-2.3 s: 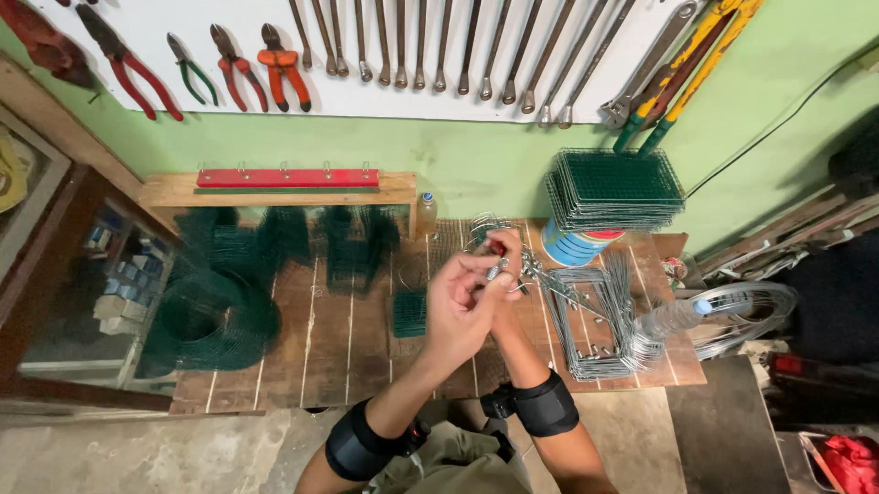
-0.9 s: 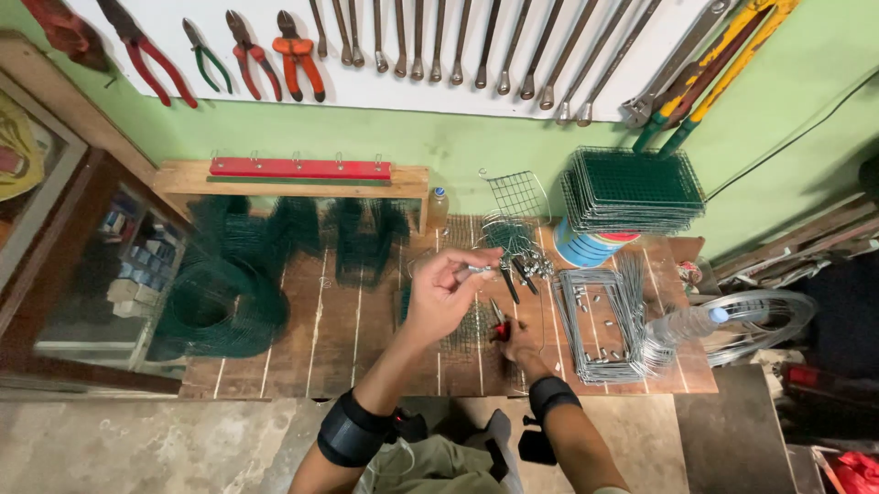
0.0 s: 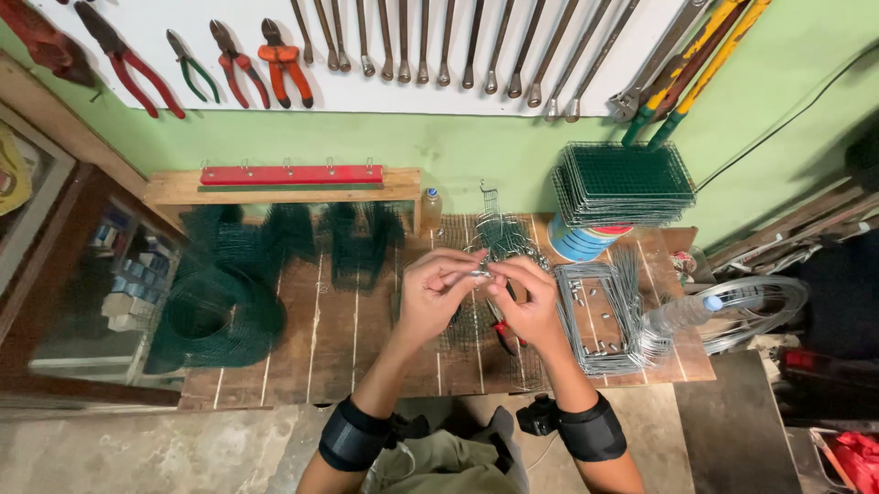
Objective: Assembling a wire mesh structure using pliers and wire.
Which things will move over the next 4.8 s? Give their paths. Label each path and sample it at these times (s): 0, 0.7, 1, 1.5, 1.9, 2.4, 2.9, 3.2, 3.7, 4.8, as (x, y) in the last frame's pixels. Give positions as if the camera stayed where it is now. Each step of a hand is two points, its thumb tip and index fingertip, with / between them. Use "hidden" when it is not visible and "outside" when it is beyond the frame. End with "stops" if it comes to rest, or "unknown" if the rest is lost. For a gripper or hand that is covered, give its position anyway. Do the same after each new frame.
wire-framed mesh panel with metal fitting: (488, 226) (471, 264) (462, 265) (467, 257) (456, 253) (454, 258) (456, 258) (458, 261) stops
red-handled needle-nose pliers: (501, 331) (495, 323) (518, 314) (503, 269) (474, 271) (473, 273) (474, 273) (478, 273) (485, 274) (485, 283)
left hand: (475, 280)/(474, 268) (447, 255)/(445, 235) (441, 252)/(439, 234) (451, 253)/(450, 236) (450, 253)/(447, 236) (448, 260)/(446, 241) (450, 262)/(448, 245) (455, 265)/(453, 248) (456, 269)/(457, 252) (455, 272)/(455, 255)
right hand: (492, 280)/(492, 263) (492, 339)/(500, 308) (509, 326)/(528, 313) (494, 275)/(489, 256) (474, 281)/(475, 259) (472, 279)/(472, 264) (475, 278)/(476, 270) (475, 277)/(481, 273) (480, 273)/(488, 273) (472, 284)/(484, 278)

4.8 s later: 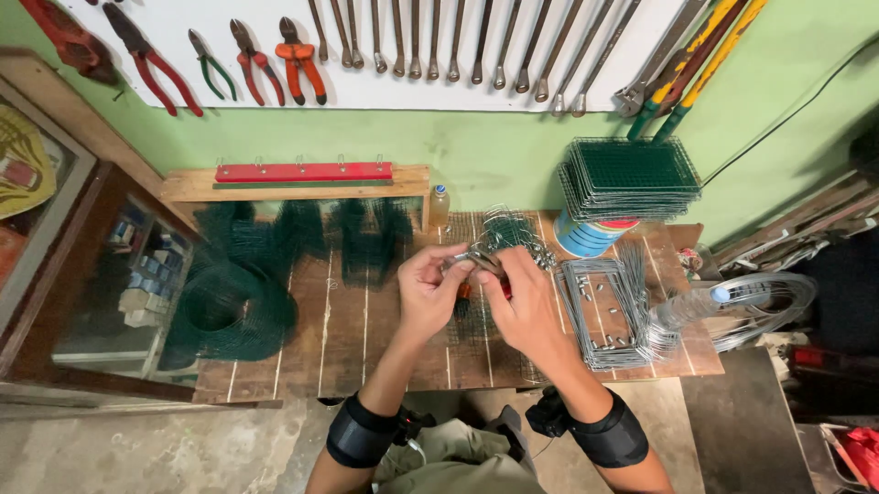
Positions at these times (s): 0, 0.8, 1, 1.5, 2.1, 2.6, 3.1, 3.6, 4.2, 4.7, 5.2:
wire-framed mesh panel with metal fitting: (468, 259) (484, 258) (468, 236) (486, 212) (496, 169) (516, 180) (495, 178) (489, 186) (503, 185) (486, 208) (505, 236)
red-handled needle-nose pliers: (496, 273) (527, 272) (535, 280) (507, 314) (512, 330) stops
left hand: (465, 264)/(465, 247) (465, 258)/(465, 247) (464, 260)/(460, 252) (479, 243)/(471, 235) (476, 254)/(461, 259) (468, 259)/(459, 248) (471, 274)/(472, 258) (482, 284)/(473, 264) (451, 250)/(443, 246) (455, 255)/(448, 243) (489, 278)/(488, 280)
right hand: (483, 274)/(495, 268) (512, 268)/(520, 260) (528, 272)/(527, 280) (493, 326)/(509, 310) (489, 219)/(480, 210) (501, 221)/(492, 218) (497, 226)/(488, 220) (494, 237)/(487, 230) (514, 234)/(506, 229) (511, 251)/(499, 250) (547, 256)/(538, 252)

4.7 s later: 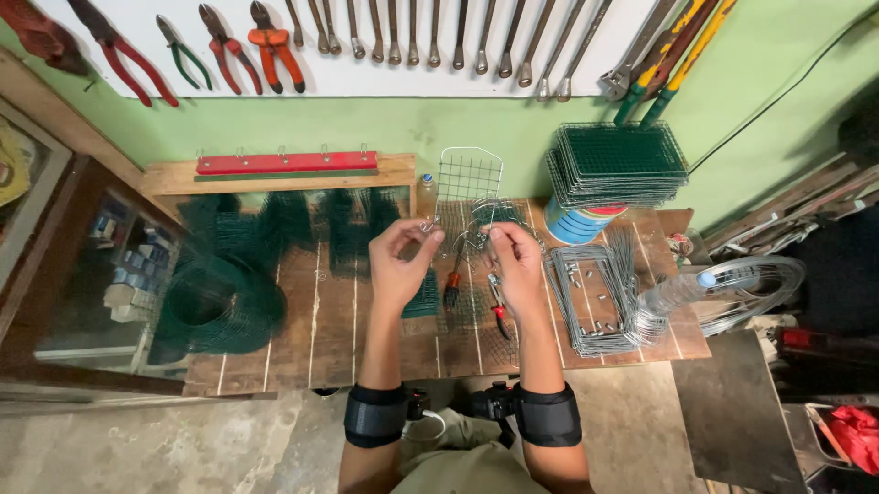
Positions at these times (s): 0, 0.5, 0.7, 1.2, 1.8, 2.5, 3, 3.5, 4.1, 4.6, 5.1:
wire-framed mesh panel with metal fitting: (468, 188) (489, 217) (503, 211) (499, 234) (510, 231) hidden hidden hidden hidden hidden hidden
left hand: (438, 236)/(431, 224) (474, 259)/(473, 261) (493, 251)/(490, 254) (494, 281)/(489, 278) (497, 254)/(484, 245) (539, 261)/(524, 244) (581, 300)/(566, 285) (626, 322)/(605, 302) (618, 322)/(609, 309) (617, 316)/(616, 313) (621, 324)/(619, 316)
right hand: (494, 231)/(483, 231) (532, 235)/(523, 232) (545, 240)/(545, 220) (535, 272)/(528, 265) (536, 245)/(534, 238) (587, 255)/(584, 241) (630, 292)/(624, 288) (632, 329)/(631, 305) (637, 332)/(639, 328) (640, 324)/(641, 318) (630, 328)/(627, 320)

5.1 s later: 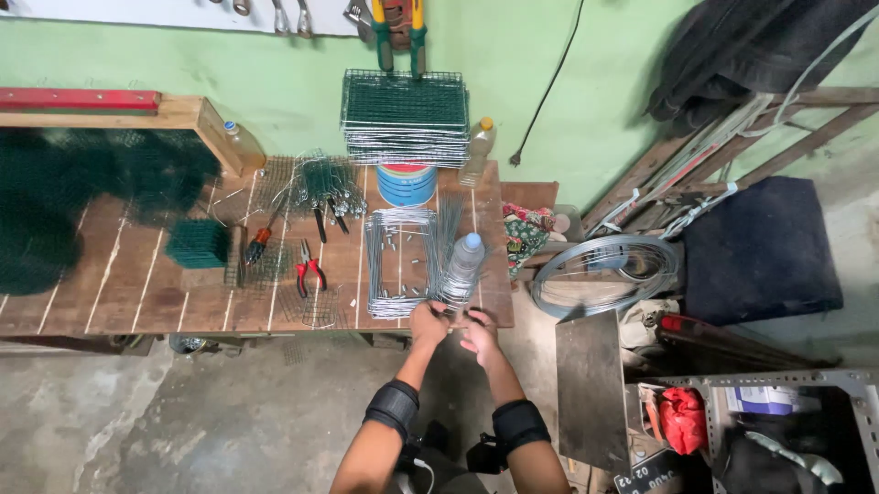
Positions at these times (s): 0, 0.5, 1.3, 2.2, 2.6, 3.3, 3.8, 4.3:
long bent silver wire: (455, 314) (432, 316) (427, 294) (176, 219) (110, 171) (53, 103) (75, 106) (84, 117)
small green mesh square: hidden hidden hidden hidden hidden hidden (217, 240) (195, 236)
left hand: (442, 315)/(441, 306) (417, 303)/(422, 299) (414, 292)/(414, 259) (158, 237)/(158, 204) (102, 177)/(98, 149) (54, 128)/(49, 107) (81, 140)/(80, 120) (81, 135)/(83, 114)
right hand: (463, 319)/(468, 311) (446, 320)/(443, 313) (464, 289)/(474, 258) (226, 212)/(222, 202) (160, 164)/(156, 158) (229, 237)/(238, 186) (227, 256)/(226, 224) (204, 247)/(212, 214)

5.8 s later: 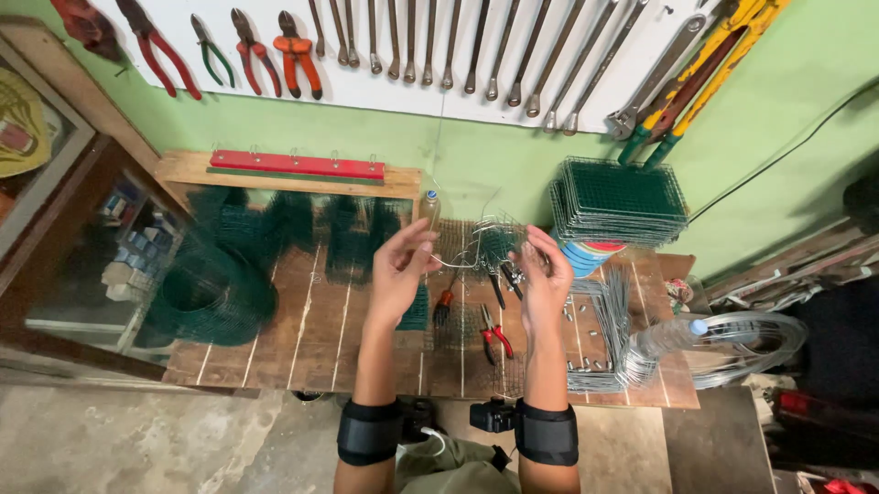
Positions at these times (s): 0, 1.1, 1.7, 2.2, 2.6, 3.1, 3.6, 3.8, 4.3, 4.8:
long bent silver wire: (439, 247) (482, 231) (500, 220) stops
left hand: (428, 245)/(427, 221) (465, 246)/(471, 227) (468, 234)/(475, 217) (507, 267)/(464, 205) (504, 269)/(465, 206) (501, 267)/(466, 206) (494, 266)/(463, 204) (496, 268)/(464, 205) (494, 264)/(495, 239) (493, 262)/(480, 218)
right hand: (528, 247)/(530, 237) (522, 261)/(551, 229) (523, 257)/(534, 234) (523, 259)/(535, 234) (539, 251)/(534, 239) (539, 249)/(532, 240) (537, 250)/(532, 239) (538, 249)/(534, 238) (539, 248)/(536, 236) (531, 252)/(528, 241)

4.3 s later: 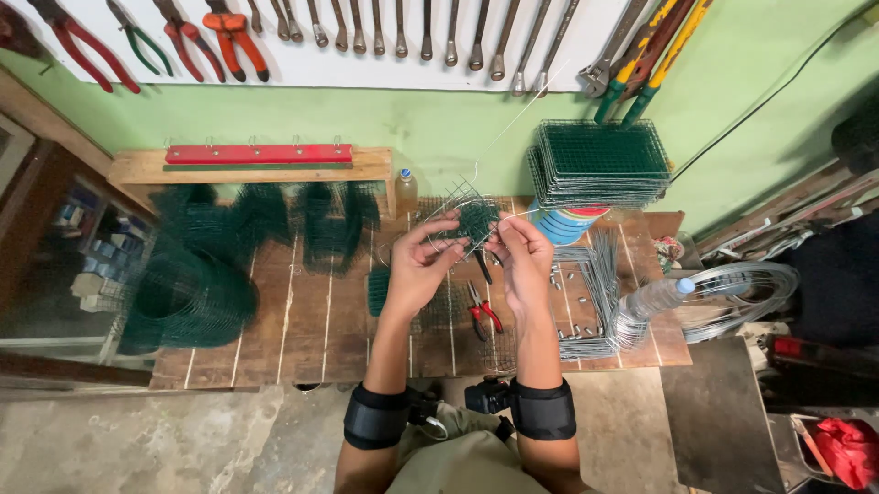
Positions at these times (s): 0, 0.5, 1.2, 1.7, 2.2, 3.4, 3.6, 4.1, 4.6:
small green mesh square: (463, 220) (459, 218) (452, 225) (449, 227) (448, 228) (453, 233) (451, 232) (450, 236) (455, 231)
left hand: (458, 248)/(457, 222) (456, 247)/(439, 201) (453, 254)/(438, 206) (455, 253)/(445, 213) (453, 253)/(439, 207) (452, 262)/(444, 211) (451, 263)/(443, 211) (448, 264)/(437, 210) (454, 262)/(445, 208)
right hand: (505, 226)/(501, 214) (496, 231)/(493, 220) (490, 236)/(485, 226) (487, 237)/(481, 227) (487, 237)/(480, 227) (492, 255)/(490, 242) (491, 254)/(486, 240) (491, 258)/(484, 244) (502, 263)/(490, 247)

